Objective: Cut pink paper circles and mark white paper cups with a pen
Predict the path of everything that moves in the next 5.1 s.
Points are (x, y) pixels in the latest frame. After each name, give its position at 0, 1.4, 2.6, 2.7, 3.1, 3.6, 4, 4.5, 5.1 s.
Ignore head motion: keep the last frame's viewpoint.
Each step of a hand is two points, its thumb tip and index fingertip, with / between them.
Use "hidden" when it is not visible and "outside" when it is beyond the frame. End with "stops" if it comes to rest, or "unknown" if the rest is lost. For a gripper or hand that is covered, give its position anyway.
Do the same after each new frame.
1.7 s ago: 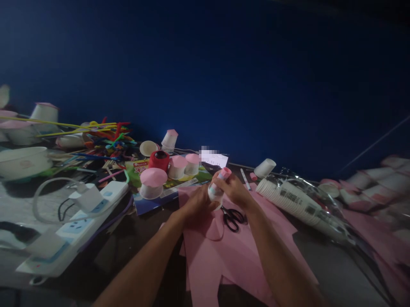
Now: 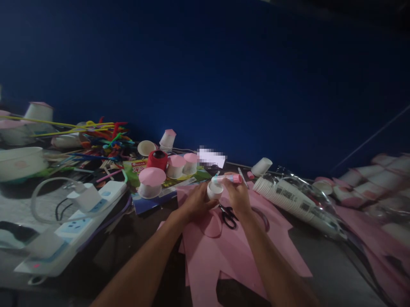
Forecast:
pink and white glue stick: (229, 179) (235, 183) (232, 183) (229, 185) (227, 187) (225, 184) (231, 183) (228, 185) (242, 178)
right hand: (224, 178)/(224, 175) (230, 183)/(232, 180) (231, 181)/(228, 181) (227, 183)/(226, 181) (227, 183)/(224, 185) (223, 182)/(222, 181) (229, 179)/(228, 180) (227, 182)/(226, 181) (245, 177)/(243, 172)

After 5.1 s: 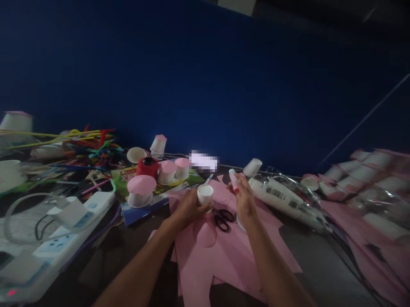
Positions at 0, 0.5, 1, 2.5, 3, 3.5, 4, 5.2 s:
white paper cup: (205, 195) (205, 195) (198, 188) (204, 193) (205, 196) stops
pink and white glue stick: (234, 181) (232, 182) (224, 187) (231, 195) (224, 203) (218, 210) (225, 232) (226, 176)
pink paper cone: (206, 235) (206, 235) (206, 235) (217, 192) (214, 190) (216, 198) (218, 207) (218, 207)
left hand: (209, 205)/(207, 193) (208, 204)/(205, 194) (204, 196)/(199, 185) (207, 204)/(203, 189) (208, 206)/(203, 192) stops
right hand: (235, 180)/(234, 175) (227, 189)/(228, 183) (220, 196)/(221, 189) (220, 201)/(214, 191) (213, 178)/(209, 176) (229, 170)/(225, 166) (235, 229)/(218, 226) (232, 178)/(233, 180)

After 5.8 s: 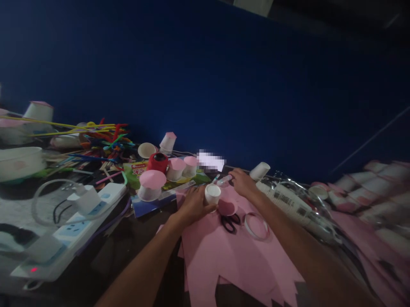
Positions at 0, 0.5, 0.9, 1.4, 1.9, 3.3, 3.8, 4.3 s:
white paper cup: (213, 194) (213, 196) (212, 196) (214, 196) (215, 197) hidden hidden (211, 206)
pink and white glue stick: (224, 180) (239, 169) (235, 174) stops
pink paper cone: (227, 207) (227, 207) (227, 207) (228, 207) (220, 185) (209, 194) stops
right hand: (234, 181)/(228, 176) (238, 171)/(238, 170) (235, 175)/(235, 174) (230, 200)/(233, 205) (228, 181)/(225, 179) (209, 191)/(207, 185) (209, 191)/(207, 186) (218, 188)/(218, 179)

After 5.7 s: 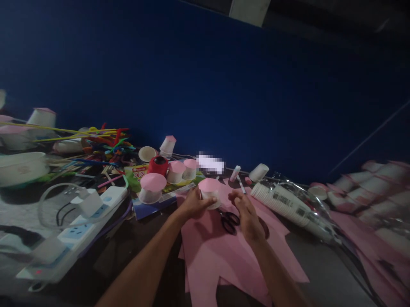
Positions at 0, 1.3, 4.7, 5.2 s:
white paper cup: (211, 199) (223, 190) (175, 190) (175, 190)
pink paper cone: (209, 185) (221, 178) (176, 179) (176, 179)
left hand: (217, 198)/(215, 196) (220, 192)/(226, 192) (207, 198)/(210, 200) (205, 202)/(206, 203)
right hand: (237, 198)/(233, 190) (232, 194)/(222, 195) (246, 209)/(241, 206) (233, 222)/(227, 216)

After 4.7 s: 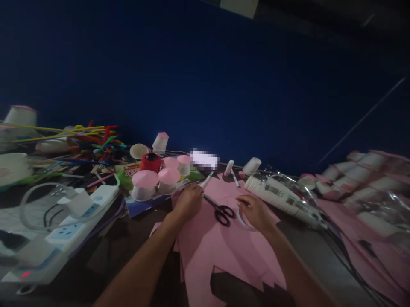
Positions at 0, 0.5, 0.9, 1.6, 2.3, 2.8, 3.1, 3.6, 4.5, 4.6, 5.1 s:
black scissors: (220, 211) (221, 209) (231, 206) (235, 207) (244, 199) (247, 205) stops
thin tape ring: (247, 218) (253, 218) hidden hidden hidden (262, 221) (261, 218) (245, 221) (204, 232) stops
cut pink paper sheet: (222, 244) (222, 244) (222, 244) (224, 242) (229, 238) (232, 236) (232, 237) (229, 235) (229, 233) stops
left hand: (200, 194)/(203, 195) (198, 197)/(199, 198) (197, 197)/(198, 193) (203, 203)/(199, 198) (216, 228)/(218, 207) (218, 226)/(212, 204) (220, 225)/(209, 206) (229, 229)/(215, 207) (202, 196)/(205, 199) (203, 196)/(206, 199) (215, 202)/(216, 199)
right hand: (238, 202)/(233, 200) (226, 214)/(220, 209) (237, 211)/(232, 206) (241, 212)/(236, 209) (238, 203)/(234, 198) (257, 210)/(257, 210) (265, 222)/(257, 211) unknown

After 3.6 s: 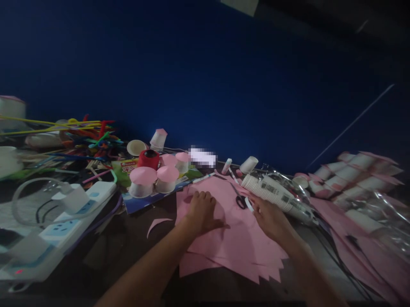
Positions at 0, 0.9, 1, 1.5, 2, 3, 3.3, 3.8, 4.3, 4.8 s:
thin tape ring: (243, 217) (204, 227) (204, 227) (204, 227) (201, 229) (191, 231) (200, 234) (204, 231) (208, 234) (223, 244)
cut pink paper sheet: (227, 230) (228, 229) (228, 229) (227, 226) (224, 225) (219, 245) (218, 242) (224, 229) (223, 224) (224, 223)
left hand: (228, 224)/(213, 204) (200, 193)/(203, 196) (202, 193)/(205, 196) (214, 199)/(215, 196) (201, 246)/(205, 224) (187, 232)/(189, 233) (198, 236)/(198, 239) (201, 233)/(201, 235) (204, 241)/(205, 241) (227, 261)/(229, 252)

